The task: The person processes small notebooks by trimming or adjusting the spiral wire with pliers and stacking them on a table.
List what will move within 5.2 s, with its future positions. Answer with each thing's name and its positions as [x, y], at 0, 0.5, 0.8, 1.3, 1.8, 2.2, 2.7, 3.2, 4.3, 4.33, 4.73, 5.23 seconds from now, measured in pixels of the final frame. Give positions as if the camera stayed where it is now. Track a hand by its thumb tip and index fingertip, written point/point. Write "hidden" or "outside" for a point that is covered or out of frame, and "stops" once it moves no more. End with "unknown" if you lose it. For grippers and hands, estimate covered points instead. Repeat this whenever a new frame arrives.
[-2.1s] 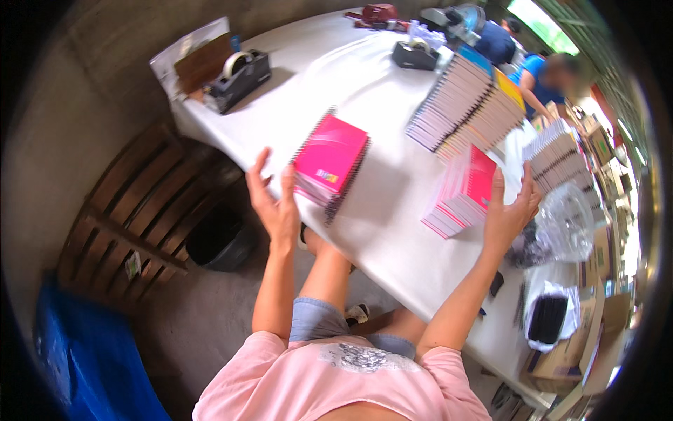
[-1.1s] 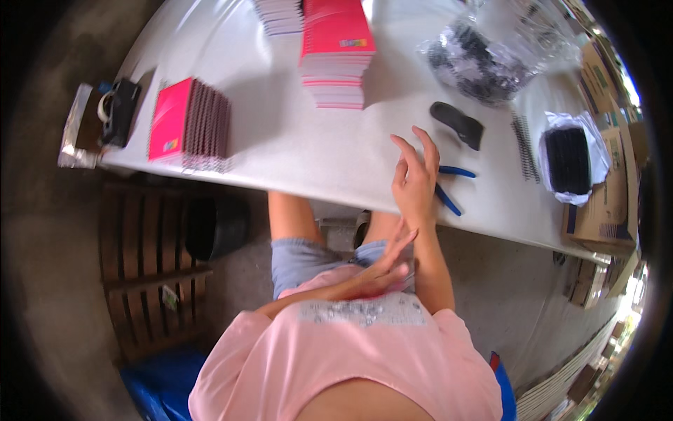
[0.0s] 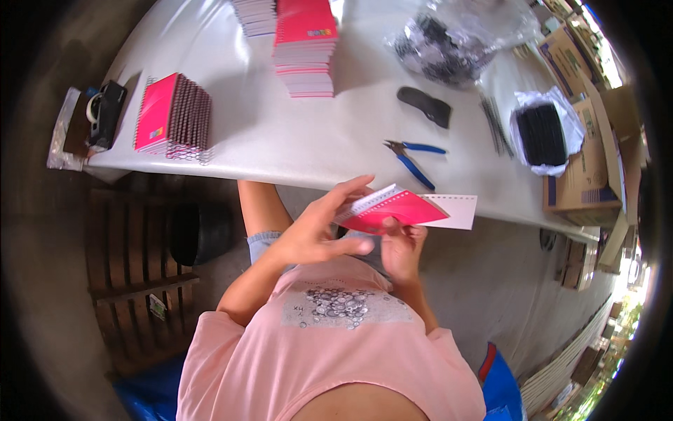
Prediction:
small pink notebook: [397, 212] [344, 135] [315, 135] [315, 142] [319, 143] [319, 143] [323, 141] [326, 141] [335, 142] stops
flat black rubber pad: [425, 106] [425, 106] [425, 106] [425, 106] [425, 106] [425, 106] [425, 106] [425, 106] [395, 153] [376, 151] [382, 145] [342, 138]
black spiral coil: hidden hidden hidden hidden [502, 119] [395, 141] [377, 152] [380, 154] [383, 163] [386, 178] [377, 163] [354, 144]
left hand: [360, 235]/[374, 188] [308, 139]/[315, 125] [310, 143]/[290, 110] [350, 154]/[344, 125] [351, 147]/[330, 138] [352, 149]/[332, 143] [357, 149]/[334, 137] [359, 154]/[328, 139] [356, 160]/[327, 141] [355, 160]/[327, 141] [347, 154]/[316, 123] [349, 151]/[298, 111]
right hand: [386, 218]/[391, 203] [347, 142]/[359, 122] [324, 141]/[334, 122] [471, 126]/[479, 105] [509, 113]/[509, 98] [395, 141]/[389, 130] [371, 146]/[363, 139] [391, 124]/[386, 112] [388, 144]/[367, 135] [384, 146]/[362, 139] [374, 136]/[355, 129] [348, 129]/[329, 121]

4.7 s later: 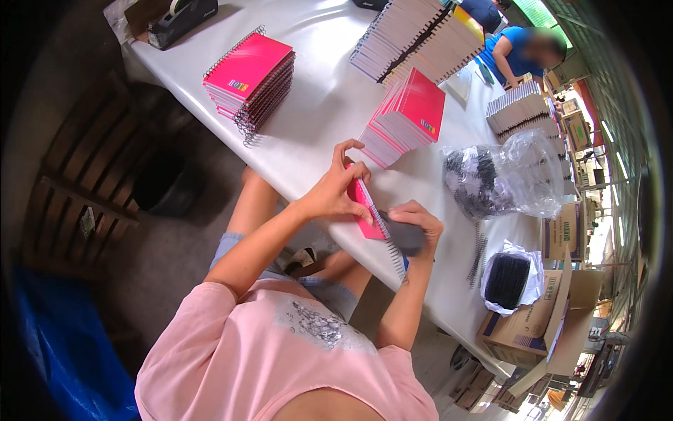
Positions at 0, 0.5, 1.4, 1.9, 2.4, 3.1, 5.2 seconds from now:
small pink notebook: [364, 204] [362, 204] [367, 189] [371, 171] [371, 180] [318, 156] [257, 61]
blue-handled pliers: [406, 264] [406, 264] [414, 251] [375, 221] [373, 230] [430, 272] [430, 272]
flat black rubber pad: [405, 236] [382, 213] [427, 215] stops
black spiral coil: [390, 244] [380, 221] [372, 186] [376, 174] [374, 178] [336, 134] [243, 68]
left hand: [372, 224]/[362, 183] [369, 220]/[354, 163] [360, 191]/[354, 160] [352, 194]/[352, 182] [362, 194]/[355, 178] [251, 135]/[256, 129] unknown
right hand: [398, 222]/[391, 210] [383, 204]/[375, 191] [404, 259]/[420, 245] [361, 230]/[375, 204] [367, 244]/[363, 220] [350, 162]/[369, 139] unknown

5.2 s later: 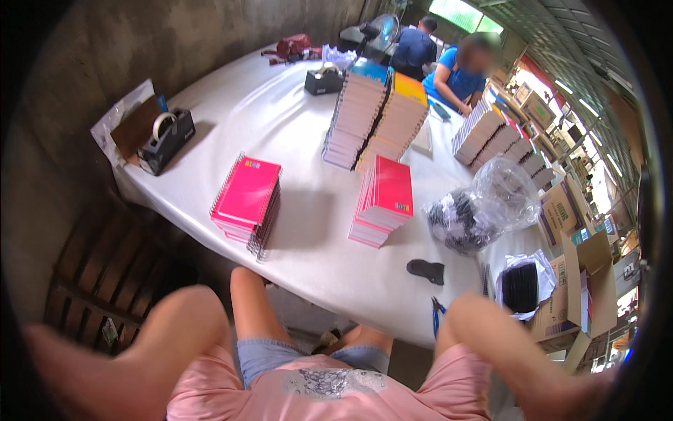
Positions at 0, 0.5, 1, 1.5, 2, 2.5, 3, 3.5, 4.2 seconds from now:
small pink notebook: [393, 185] [393, 185] [393, 185] [421, 181] [358, 285] [354, 278] [350, 279] [355, 280] [358, 285]
black spiral coil: hidden hidden hidden hidden hidden [492, 270] [414, 291] [389, 297] [393, 314]

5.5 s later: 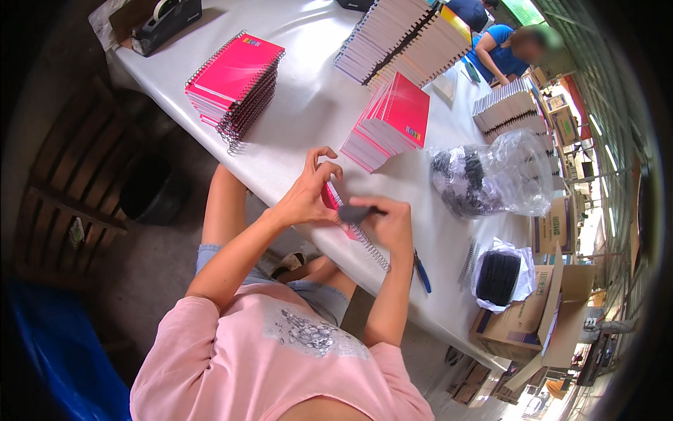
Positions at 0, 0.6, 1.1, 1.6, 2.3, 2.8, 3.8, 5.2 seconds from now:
small pink notebook: [341, 208] [344, 211] [360, 200] [355, 184] [334, 184] [309, 123] [241, 72] [229, 66]
small pink notebook: [407, 108] [407, 108] [407, 108] [407, 108] [407, 108] [407, 108] [407, 108] [325, 190]
blue-handled pliers: [420, 269] [420, 269] [414, 269] [364, 233] [389, 255] [406, 267] stops
flat black rubber pad: [356, 214] [357, 191] [408, 205] stops
black spiral coil: [367, 242] [353, 216] [366, 195] [366, 187] [345, 169] [309, 99] [225, 52] [216, 53]
left hand: [347, 227]/[334, 180] [347, 226]/[329, 169] [345, 197]/[334, 186] [345, 207]/[334, 196] [313, 167]/[300, 144] [238, 130]/[237, 107] [192, 69]/[212, 65] [339, 217]/[332, 193]
right hand: [371, 214]/[360, 199] [377, 197]/[371, 185] [403, 278]/[419, 268] [348, 247]/[360, 222] [379, 261]/[394, 244] [353, 139]/[354, 124] [282, 40]/[270, 44] [465, 261]/[473, 259]

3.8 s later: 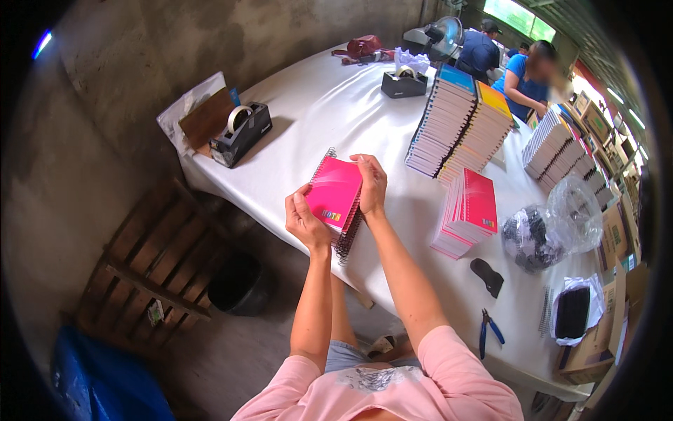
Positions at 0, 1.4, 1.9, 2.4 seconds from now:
small pink notebook: [480, 200] [421, 281] stops
black spiral coil: hidden [544, 301] [509, 298] [464, 298]
left hand: [294, 195]/[308, 187] [433, 301]/[426, 283] [441, 298]/[430, 283] [445, 299]/[436, 286]
right hand: [362, 158]/[351, 160] [541, 307]/[547, 302] [517, 301]/[519, 290] [470, 299]/[468, 291]

